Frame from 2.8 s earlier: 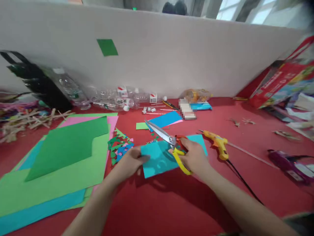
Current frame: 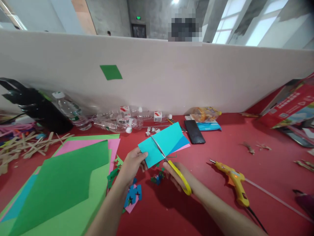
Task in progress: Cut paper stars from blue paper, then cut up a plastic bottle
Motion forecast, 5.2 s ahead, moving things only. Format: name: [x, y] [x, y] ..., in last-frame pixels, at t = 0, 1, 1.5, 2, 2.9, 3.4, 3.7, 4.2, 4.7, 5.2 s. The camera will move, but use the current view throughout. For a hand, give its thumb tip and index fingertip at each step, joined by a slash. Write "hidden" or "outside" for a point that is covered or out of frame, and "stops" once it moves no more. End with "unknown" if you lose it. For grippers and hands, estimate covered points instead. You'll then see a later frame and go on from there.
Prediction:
yellow-handled scissors: [172, 165] [186, 175] [176, 163] [179, 184] [195, 174] [200, 176] [192, 179] [210, 167] [198, 167] [195, 180]
blue paper with drawn stars: [153, 150] [159, 193] [158, 186] [177, 218] [186, 210] [158, 178] [172, 200] [185, 179] [155, 179] [154, 179]
left hand: [151, 152]/[150, 155] [158, 189]/[155, 190] [152, 179]/[156, 173] [172, 204]/[177, 207] [181, 200]/[185, 198] [159, 178]/[156, 179] [173, 193]/[171, 193] [176, 206]/[176, 184] [160, 187]/[159, 187] [157, 185]/[157, 186]
right hand: [162, 162]/[168, 178] [178, 180]/[186, 183] [181, 175]/[175, 168] [186, 190]/[179, 182] [195, 187]/[189, 179] [192, 185]/[194, 180] [184, 193]/[190, 188] [196, 180]/[201, 175] [200, 175]/[204, 177] [197, 188]/[200, 189]

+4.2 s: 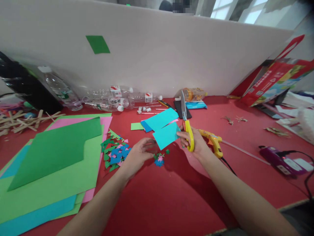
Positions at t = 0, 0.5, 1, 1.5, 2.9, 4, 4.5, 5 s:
yellow-handled scissors: [186, 123] [180, 131] [177, 140] [174, 136] [172, 162] [169, 165] stops
blue paper with drawn stars: [166, 136] [140, 134] [140, 137] [154, 149] [116, 143] [119, 146] stops
left hand: [158, 154]/[159, 141] [144, 139]/[144, 141] [142, 140]/[142, 143] [154, 153]/[152, 163] [134, 142]/[136, 147] [138, 147]/[142, 153] [138, 147]/[140, 154] [136, 147]/[138, 156]
right hand: [175, 134]/[180, 132] [182, 138]/[185, 138] [179, 146]/[181, 146] [164, 145]/[170, 144] [161, 167]/[172, 168] [159, 170]/[171, 176] stops

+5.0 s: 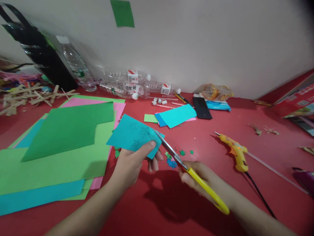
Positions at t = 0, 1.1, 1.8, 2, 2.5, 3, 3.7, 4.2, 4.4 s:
yellow-handled scissors: [190, 172] [189, 171] [189, 170] [189, 169] [192, 165] [191, 167] [187, 172] [186, 170] [183, 167]
blue paper with drawn stars: [135, 136] [135, 135] [135, 135] [135, 135] [140, 137] [144, 145] [144, 147] [143, 147] [140, 145]
left hand: [155, 142]/[156, 152] [154, 142]/[156, 153] [154, 141]/[156, 153] [155, 141]/[157, 152] [151, 137]/[148, 148] [157, 142]/[161, 157] [160, 142]/[164, 162] [160, 141]/[165, 160] [155, 140]/[162, 157]
right hand: [179, 176]/[190, 182] [178, 175]/[189, 180] [177, 176]/[188, 180] [178, 175]/[189, 179] [186, 169]/[186, 182] [186, 170]/[184, 186] [179, 171]/[176, 191] [180, 171]/[177, 189] [176, 167]/[175, 185]

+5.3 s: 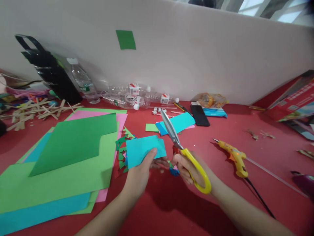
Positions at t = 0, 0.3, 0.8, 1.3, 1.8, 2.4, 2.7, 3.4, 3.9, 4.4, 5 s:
yellow-handled scissors: [183, 151] [189, 150] [191, 151] [184, 168] [185, 170] stops
blue paper with drawn stars: [145, 151] [162, 163] [161, 138] [144, 127] stops
left hand: [157, 148]/[160, 155] [173, 171]/[174, 175] [165, 151]/[160, 157] [149, 142]/[147, 143] [149, 142]/[148, 145] [149, 142]/[148, 146] [149, 142]/[148, 145] [149, 142]/[148, 145] stops
right hand: [173, 153]/[179, 166] [175, 158]/[181, 163] [179, 155]/[186, 168] [176, 178]/[185, 179] [177, 179]/[188, 182] [176, 175]/[188, 182] [177, 180]/[182, 185] [177, 175]/[188, 184] [177, 175]/[189, 184] [178, 175]/[189, 183] [175, 175]/[187, 183]

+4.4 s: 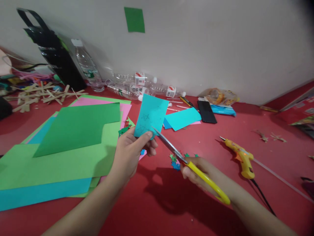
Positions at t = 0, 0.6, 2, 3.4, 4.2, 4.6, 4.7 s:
blue paper with drawn stars: [151, 116] [151, 117] [139, 125] [155, 114] [162, 120] stops
left hand: [152, 132]/[150, 137] [152, 133]/[150, 137] [158, 137]/[156, 145] [148, 129]/[149, 134] [151, 133]/[151, 138] stops
right hand: [182, 168]/[192, 177] [179, 168]/[190, 177] [179, 166]/[181, 180] [175, 169]/[183, 180] [180, 172]/[188, 180] [180, 169]/[190, 179] [180, 170]/[191, 179]

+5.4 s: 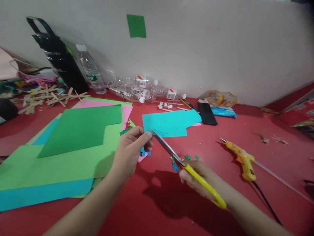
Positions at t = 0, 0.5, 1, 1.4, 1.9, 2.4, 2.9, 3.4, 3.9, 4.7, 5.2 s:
yellow-handled scissors: [187, 168] [187, 168] [188, 167] [188, 167] [186, 170] [185, 170] [185, 170] [186, 168] [186, 169] [181, 171] [186, 170]
blue paper with drawn stars: [165, 124] [164, 123] [164, 123] [159, 118] [157, 115] [155, 115] [157, 115] [158, 114] [162, 125] [163, 131] [163, 132]
left hand: [151, 134]/[148, 142] [152, 133]/[148, 142] [150, 132]/[149, 141] [151, 134]/[151, 141] [150, 134]/[153, 141] [153, 133]/[154, 142] [155, 134]/[154, 144] [152, 134]/[152, 142] [145, 132]/[143, 140] [146, 129]/[146, 135] [146, 131]/[145, 134]
right hand: [180, 171]/[189, 180] [176, 172]/[189, 180] [180, 170]/[187, 180] [183, 170]/[183, 184] [180, 170]/[181, 186] [177, 170]/[179, 186] [176, 170]/[182, 186] [177, 170]/[184, 183] [177, 170]/[181, 186] [173, 174]/[181, 188] [178, 176]/[185, 186]

